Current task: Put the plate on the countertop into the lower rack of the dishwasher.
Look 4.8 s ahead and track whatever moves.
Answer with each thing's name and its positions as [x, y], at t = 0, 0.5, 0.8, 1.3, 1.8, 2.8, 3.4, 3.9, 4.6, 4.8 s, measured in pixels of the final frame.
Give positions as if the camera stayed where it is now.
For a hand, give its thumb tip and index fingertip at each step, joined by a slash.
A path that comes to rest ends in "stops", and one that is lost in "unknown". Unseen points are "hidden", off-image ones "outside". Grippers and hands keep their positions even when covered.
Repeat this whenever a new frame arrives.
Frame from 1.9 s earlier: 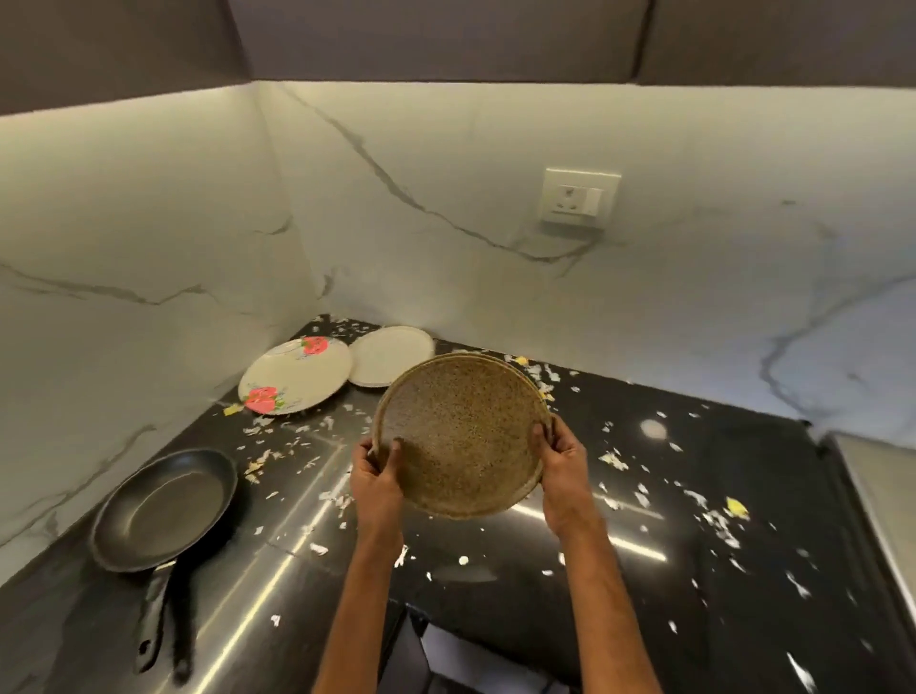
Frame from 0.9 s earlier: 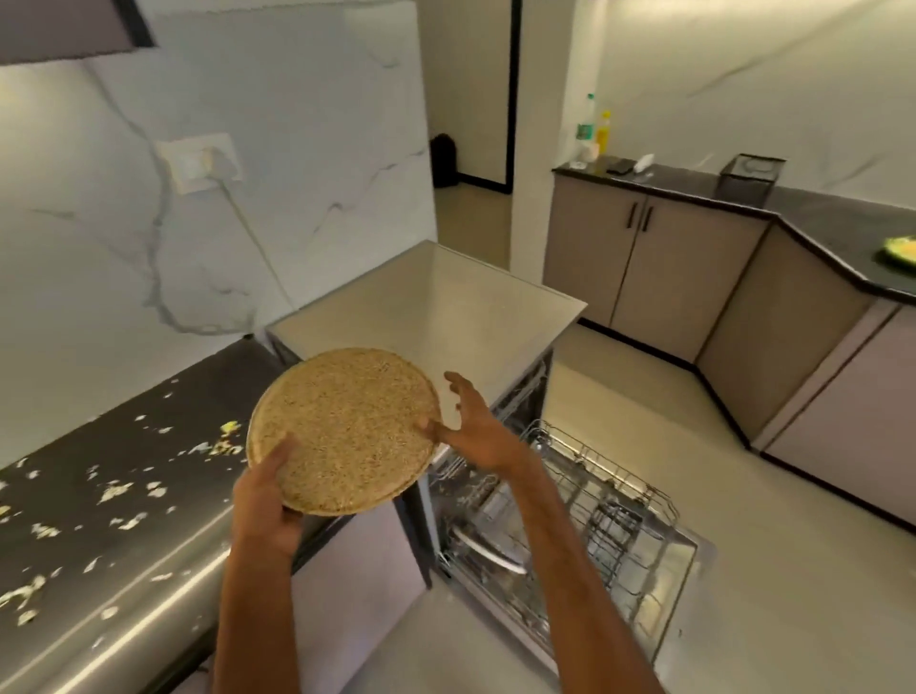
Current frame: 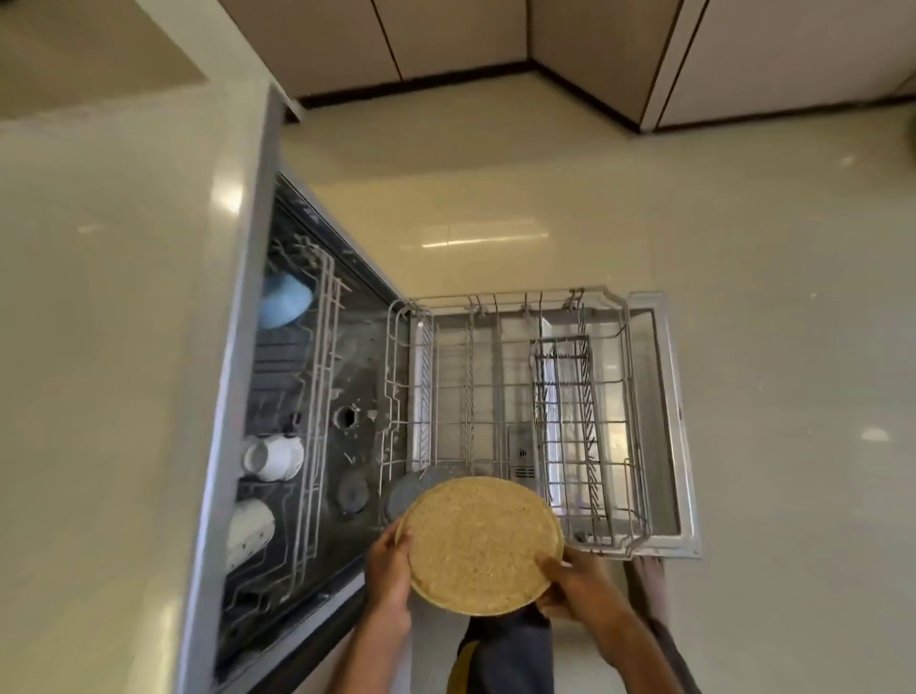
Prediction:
speckled tan plate: [481, 545] [452, 486] [444, 476] [443, 471] [446, 474] [450, 472] [450, 472] [450, 472] hidden hidden
left hand: [414, 531]/[414, 519] [403, 483]/[404, 476] [397, 483]/[400, 476] [400, 484]/[398, 478] [402, 486]/[398, 475] [411, 478]/[395, 464] [417, 485]/[390, 460] outside/[156, 671] unknown
right hand: [536, 566]/[534, 565] [490, 493]/[492, 499] [481, 479]/[480, 487] [487, 483]/[489, 480] [489, 485]/[502, 459] [488, 469]/[503, 463] [488, 469]/[505, 453] [343, 611]/[368, 558] unknown

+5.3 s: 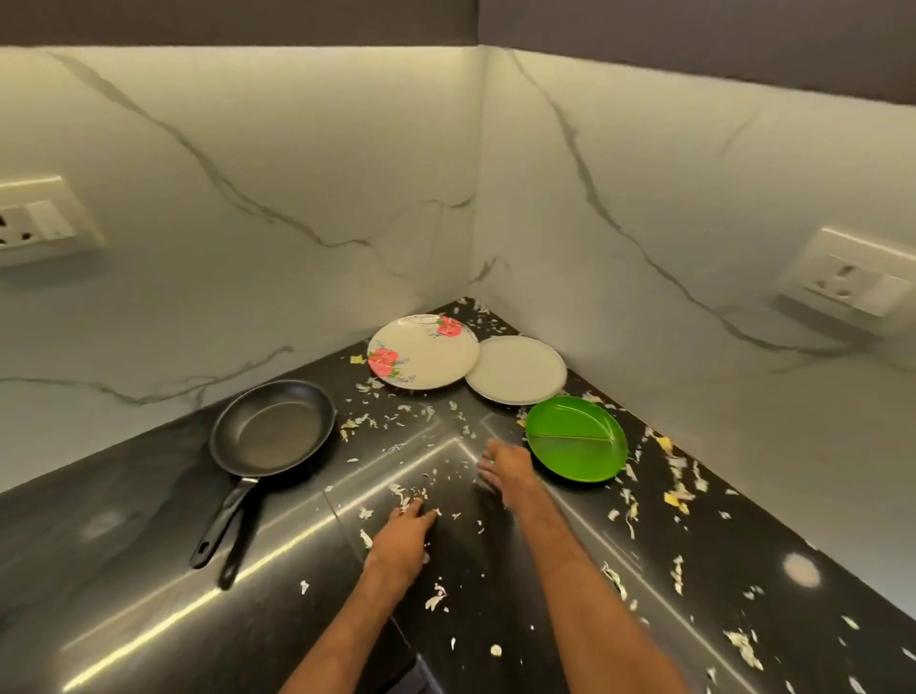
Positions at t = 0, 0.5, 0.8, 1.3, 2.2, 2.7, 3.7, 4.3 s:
plain white plate: [515, 369] [518, 367] [516, 364] [528, 397] outside outside outside outside
left hand: [420, 548]/[434, 501] [408, 553]/[431, 503] [408, 555]/[430, 505] [415, 535]/[422, 515] outside outside outside outside
right hand: [484, 452]/[478, 453] [507, 388]/[501, 396] [506, 391]/[509, 388] [532, 434]/[539, 417] outside unknown

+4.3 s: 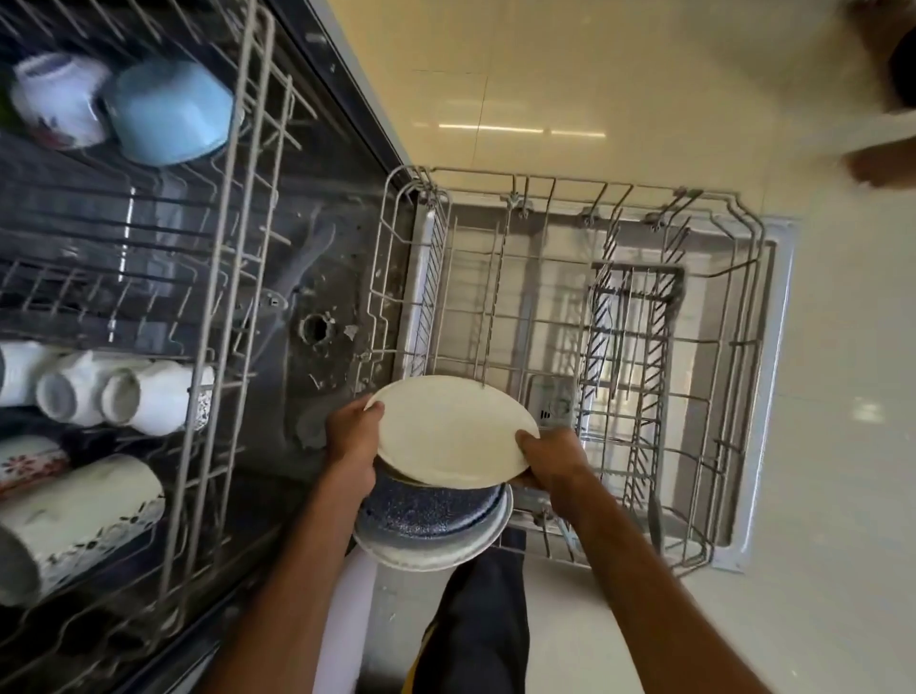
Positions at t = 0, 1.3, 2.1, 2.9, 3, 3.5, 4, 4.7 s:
plain white plate: [452, 431] [437, 418] [442, 401] [453, 406] stops
left hand: [378, 411]/[376, 400] [367, 401]/[365, 393] [370, 382]/[367, 377] [408, 402]/[382, 366] [421, 411]/[395, 374] unknown
right hand: [517, 439]/[524, 445] [501, 427]/[513, 440] stops

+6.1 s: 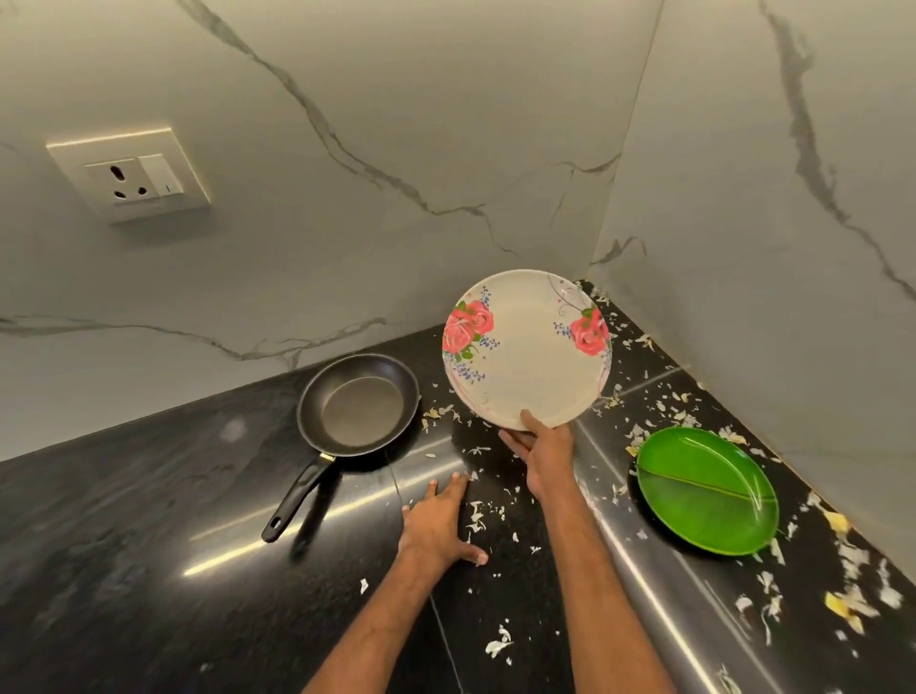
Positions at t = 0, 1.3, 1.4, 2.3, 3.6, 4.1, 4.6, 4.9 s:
white plate with pink flowers: [527, 349] outside hidden hidden outside outside stops
left hand: [481, 560]/[463, 470] outside outside unknown

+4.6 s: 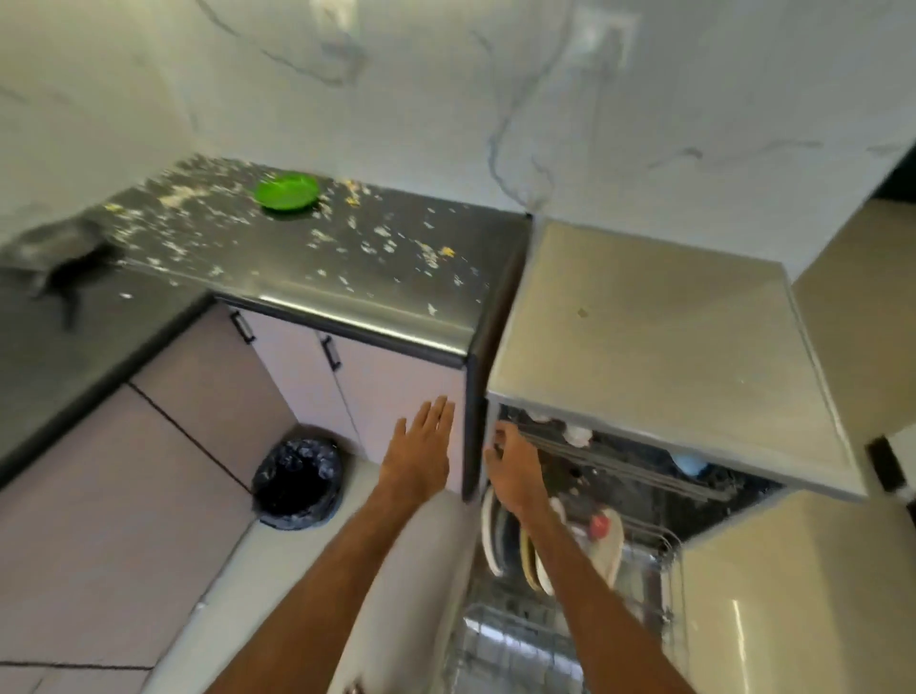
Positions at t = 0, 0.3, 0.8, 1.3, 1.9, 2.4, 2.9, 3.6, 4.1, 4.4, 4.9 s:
green leaf-pattern plate: [286, 192] [286, 192] [286, 192] [286, 192] [287, 190] [283, 238] [283, 226] [295, 251] [368, 333] [379, 389] [487, 564]
left hand: [445, 453]/[447, 396] [273, 390]/[267, 339] [200, 328]/[185, 280] [250, 271]/[239, 239] [256, 282]/[252, 252] [256, 281]/[250, 251] [246, 244]/[255, 229] [273, 216]/[256, 234] [342, 336]/[342, 318] [373, 374]/[375, 359] [466, 550]/[471, 527]
right hand: [488, 448]/[494, 432] [315, 378]/[322, 362] [237, 297]/[244, 285] [286, 234]/[291, 230] [299, 211]/[296, 206] [288, 216]/[294, 203] [305, 212]/[305, 209] [316, 224]/[316, 219] [390, 350]/[404, 348] [392, 407]/[413, 400] [483, 602]/[503, 600]

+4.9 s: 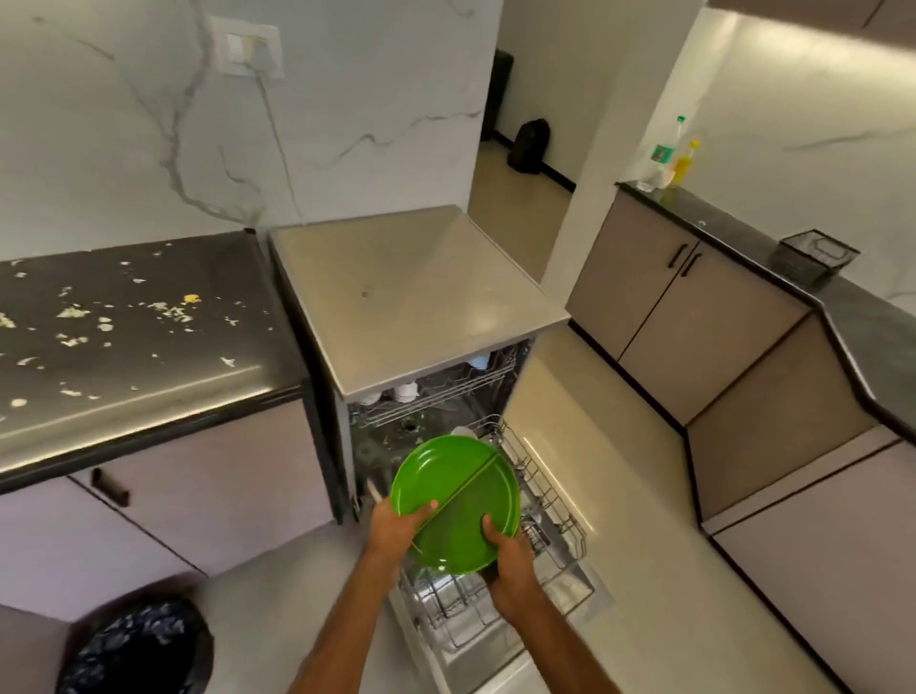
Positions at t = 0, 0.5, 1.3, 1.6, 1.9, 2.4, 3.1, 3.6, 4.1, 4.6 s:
white plate with pink flowers: [464, 432] [464, 432] [464, 432] [464, 432] [464, 432] [464, 432] [464, 432] [464, 432] [478, 457] [507, 441]
green leaf-pattern plate: [455, 504] [533, 562] [550, 442] [521, 430] [499, 434] [483, 440] [486, 444] [487, 430] [487, 430] hidden
left hand: [435, 510]/[422, 495] [505, 577]/[491, 562] [511, 373]/[509, 325] [506, 366]/[505, 329] [507, 363]/[506, 329] [504, 361]/[500, 330] [499, 360]/[497, 329] [497, 363]/[498, 330] [496, 364]/[500, 330] [508, 377]/[507, 330]
right hand: [474, 525]/[480, 515] [550, 595]/[548, 565] [560, 457]/[554, 447] [529, 441]/[525, 432] [504, 450]/[504, 434] [487, 463]/[488, 445] [499, 468]/[490, 434] [486, 457]/[479, 436] [482, 468]/[474, 441] [499, 422]/[491, 399]

